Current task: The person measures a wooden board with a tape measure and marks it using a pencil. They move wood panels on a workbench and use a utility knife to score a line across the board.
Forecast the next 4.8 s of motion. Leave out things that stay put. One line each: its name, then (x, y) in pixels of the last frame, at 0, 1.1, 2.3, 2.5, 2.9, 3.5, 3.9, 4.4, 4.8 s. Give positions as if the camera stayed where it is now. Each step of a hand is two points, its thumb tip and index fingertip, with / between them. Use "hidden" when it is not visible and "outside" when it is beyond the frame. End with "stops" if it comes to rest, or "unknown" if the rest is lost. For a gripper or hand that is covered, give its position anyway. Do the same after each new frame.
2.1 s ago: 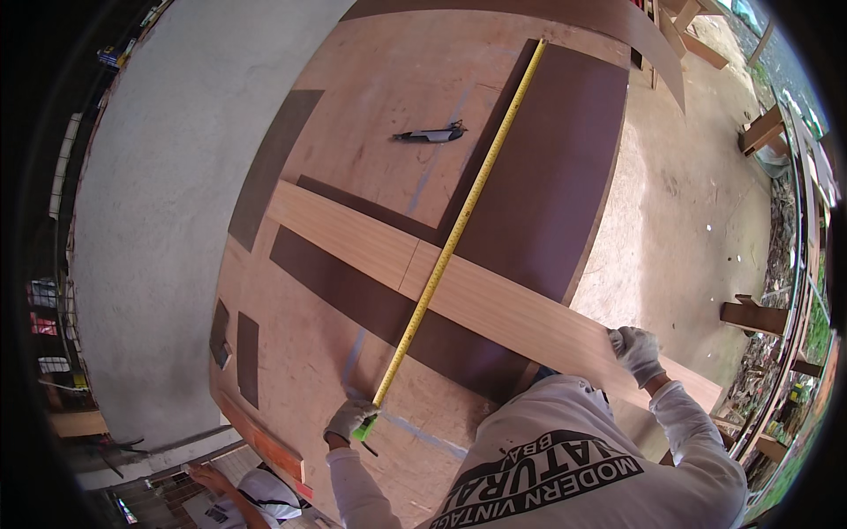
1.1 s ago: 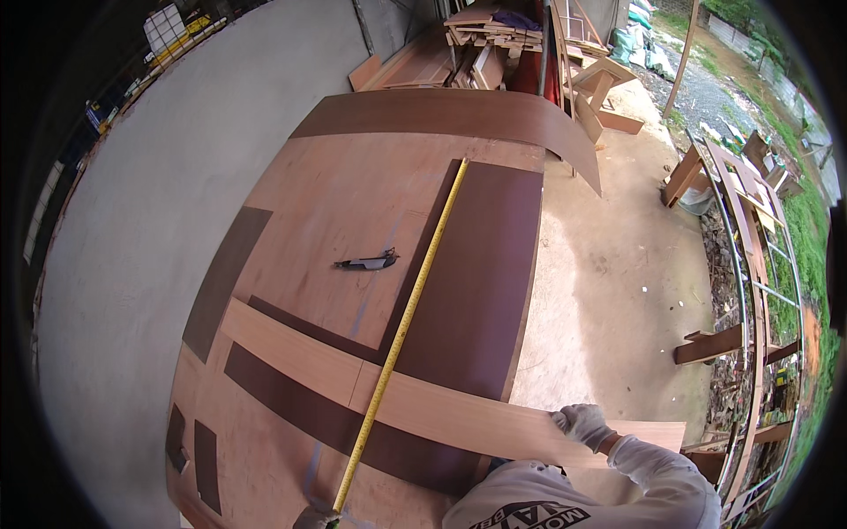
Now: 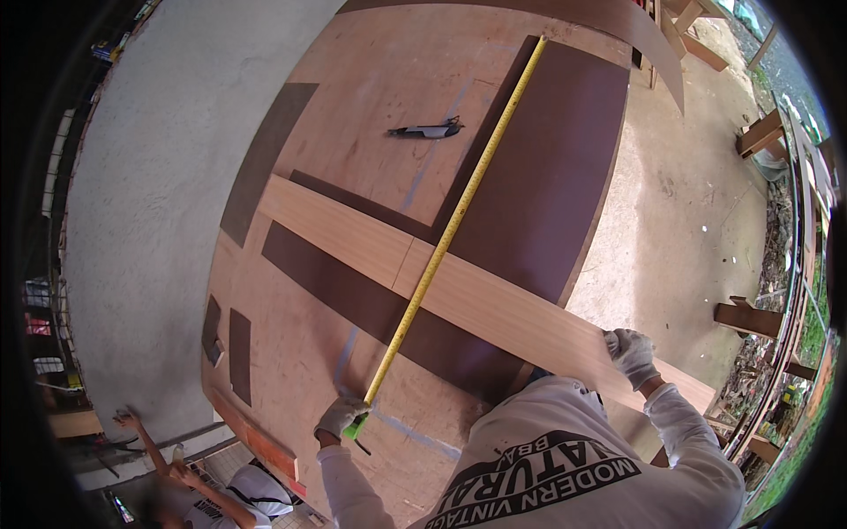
green tape measure with yellow blade: (356, 425) (356, 422) (364, 407) (353, 429) (377, 427) (465, 434) (469, 431) (454, 442) (454, 446)
long light wood board: (447, 286) (447, 284) (449, 288) (443, 293) (451, 288) (466, 292) (470, 292) (467, 291) (456, 290)
left hand: (371, 408)/(370, 411) (371, 406)/(371, 409) (373, 401)/(370, 406) (369, 404)/(367, 408) (393, 411)/(396, 409) (469, 430)/(476, 426) (478, 427)/(483, 421) (472, 418)/(473, 419) (471, 421)/(476, 419)

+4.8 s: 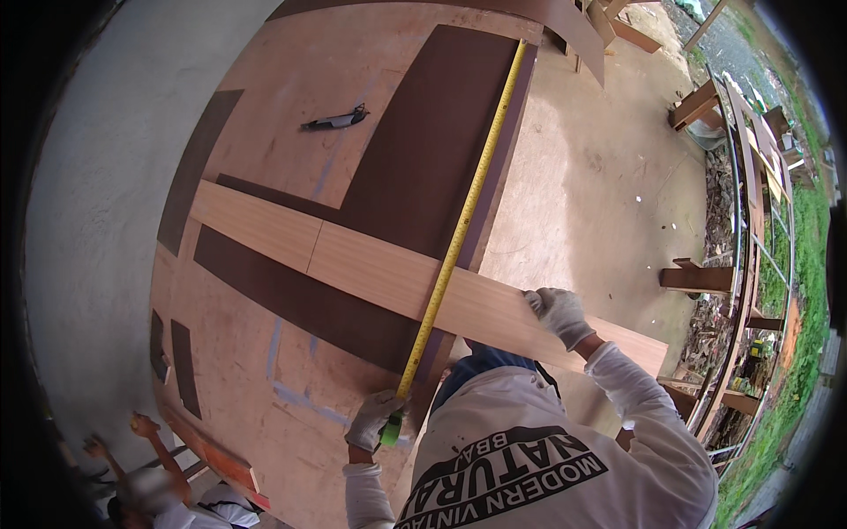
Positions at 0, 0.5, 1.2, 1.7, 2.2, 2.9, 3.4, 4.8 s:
green tape measure with yellow blade: (390, 428) (389, 425) (388, 425) (387, 426) (387, 425) (386, 426) (387, 425) (303, 361)
left hand: (403, 400)/(409, 399) (402, 399)/(408, 398) (402, 400)/(406, 401) (401, 401)/(406, 401) (401, 398)/(406, 401) (400, 401)/(405, 398) (400, 401)/(406, 399) (309, 358)/(312, 364)

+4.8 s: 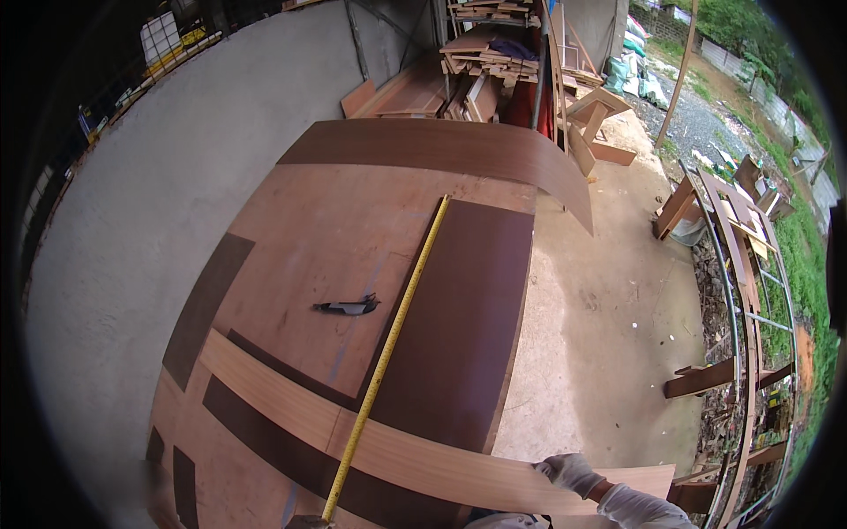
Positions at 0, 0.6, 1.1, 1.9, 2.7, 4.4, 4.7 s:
long light wood board: (381, 451) (377, 446) (372, 447) (370, 447) (371, 447) (367, 444) (363, 443)

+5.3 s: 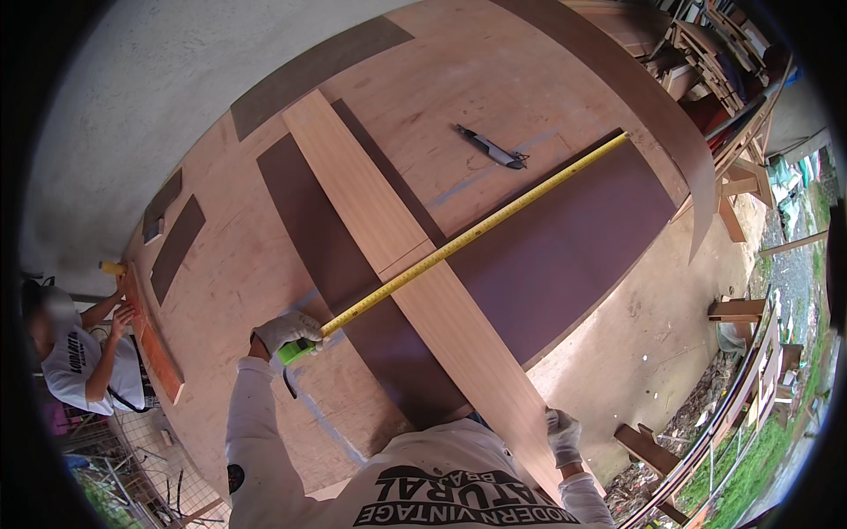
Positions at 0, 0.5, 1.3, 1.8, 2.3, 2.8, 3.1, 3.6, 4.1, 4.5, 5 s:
green tape measure with yellow blade: (296, 350) (296, 352) (296, 350) (296, 349) (296, 349) (298, 348) (322, 343) (315, 396) (300, 410) (295, 403) (283, 393)
black and grey utility knife: (494, 149) (494, 149) (494, 149) (494, 149) (494, 149) (494, 149) (494, 149) (494, 149) (490, 144) (489, 133) (498, 308)
left hand: (322, 338)/(322, 343) (320, 338)/(322, 341) (319, 336)/(319, 342) (321, 335)/(322, 341) (321, 334)/(322, 341) (329, 330)/(327, 336) (353, 308)/(354, 316) (313, 350)/(325, 361) (290, 374)/(284, 374) (281, 370)/(270, 365) (425, 281)/(410, 254)
right hand: (550, 411)/(549, 413) (546, 413)/(543, 413) (548, 409)/(546, 410) (549, 410)/(548, 410) (549, 410)/(549, 410) (549, 410)/(548, 410) (561, 379)/(569, 366) (522, 218)/(530, 195) (483, 156)/(489, 138) (485, 138)/(491, 134) (494, 312)/(488, 291)

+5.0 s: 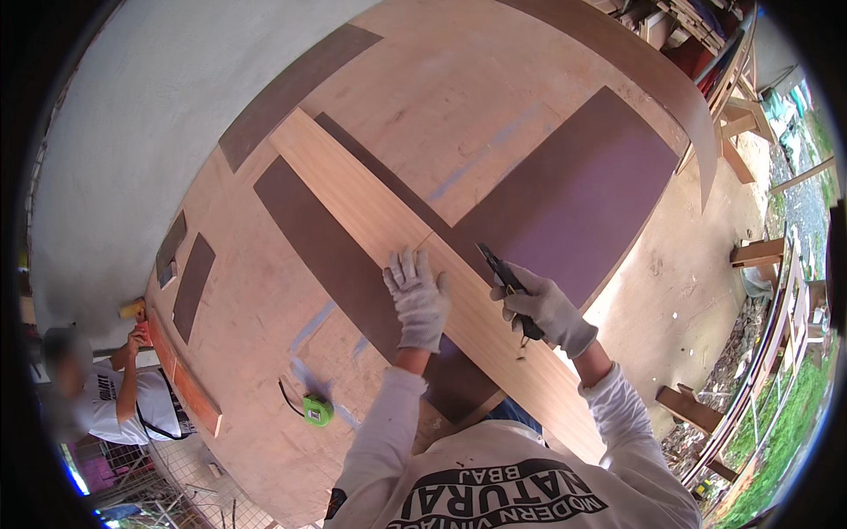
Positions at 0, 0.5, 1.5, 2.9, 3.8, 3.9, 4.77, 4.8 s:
long light wood board: (443, 280) (439, 276) (428, 272) (426, 273) (426, 271) (426, 272) (452, 305) (452, 305)
black and grey utility knife: (512, 291) (484, 270) (468, 267) (457, 253) (462, 256) (454, 250) (526, 323) (529, 326)
right hand: (509, 295)/(499, 275) (482, 283)/(480, 256) (474, 286)/(474, 259) (473, 289)/(468, 255) (471, 278)/(470, 253) (468, 279)/(466, 253) (542, 354)/(536, 323) (547, 360)/(540, 327)

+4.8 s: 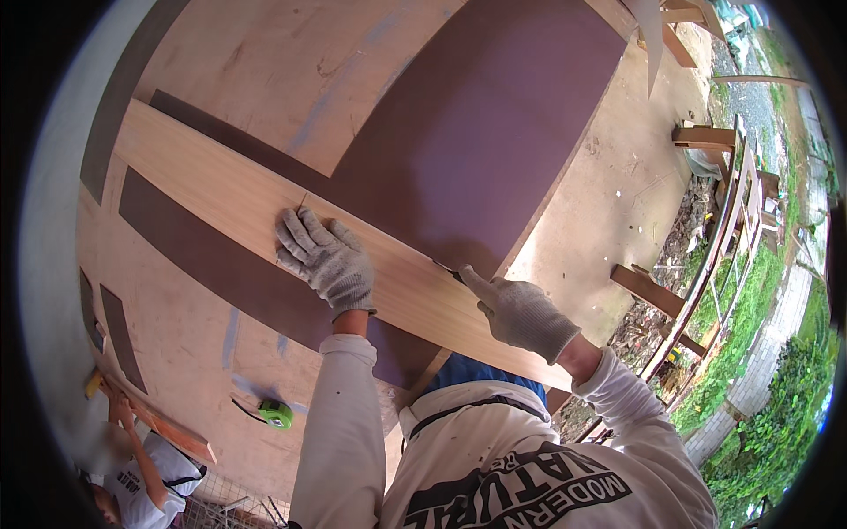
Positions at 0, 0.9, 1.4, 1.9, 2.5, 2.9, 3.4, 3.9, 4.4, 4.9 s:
long light wood board: (361, 264) (318, 241) (312, 234) (313, 233) (313, 232) (317, 236) (351, 258) (348, 252) (319, 237) (315, 237)
black and grey utility knife: (459, 276) (403, 236) (360, 221) (357, 220) (350, 219) (343, 220) (429, 260) (539, 288) (360, 214) (343, 219)
left hand: (333, 220)/(305, 209) (335, 225)/(306, 213) (341, 225)/(305, 211) (342, 223)/(307, 211) (341, 222)/(307, 210) (353, 223)/(309, 210) (333, 220)/(304, 210) (330, 216)/(301, 207) (346, 224)/(304, 208) (344, 223)/(305, 210)
right hand: (491, 309)/(474, 269) (418, 260)/(412, 216) (374, 240)/(365, 204) (371, 237)/(363, 202) (369, 242)/(353, 201) (371, 236)/(351, 203) (474, 299)/(442, 255) (552, 320)/(535, 282) (373, 236)/(359, 195) (365, 239)/(349, 200)

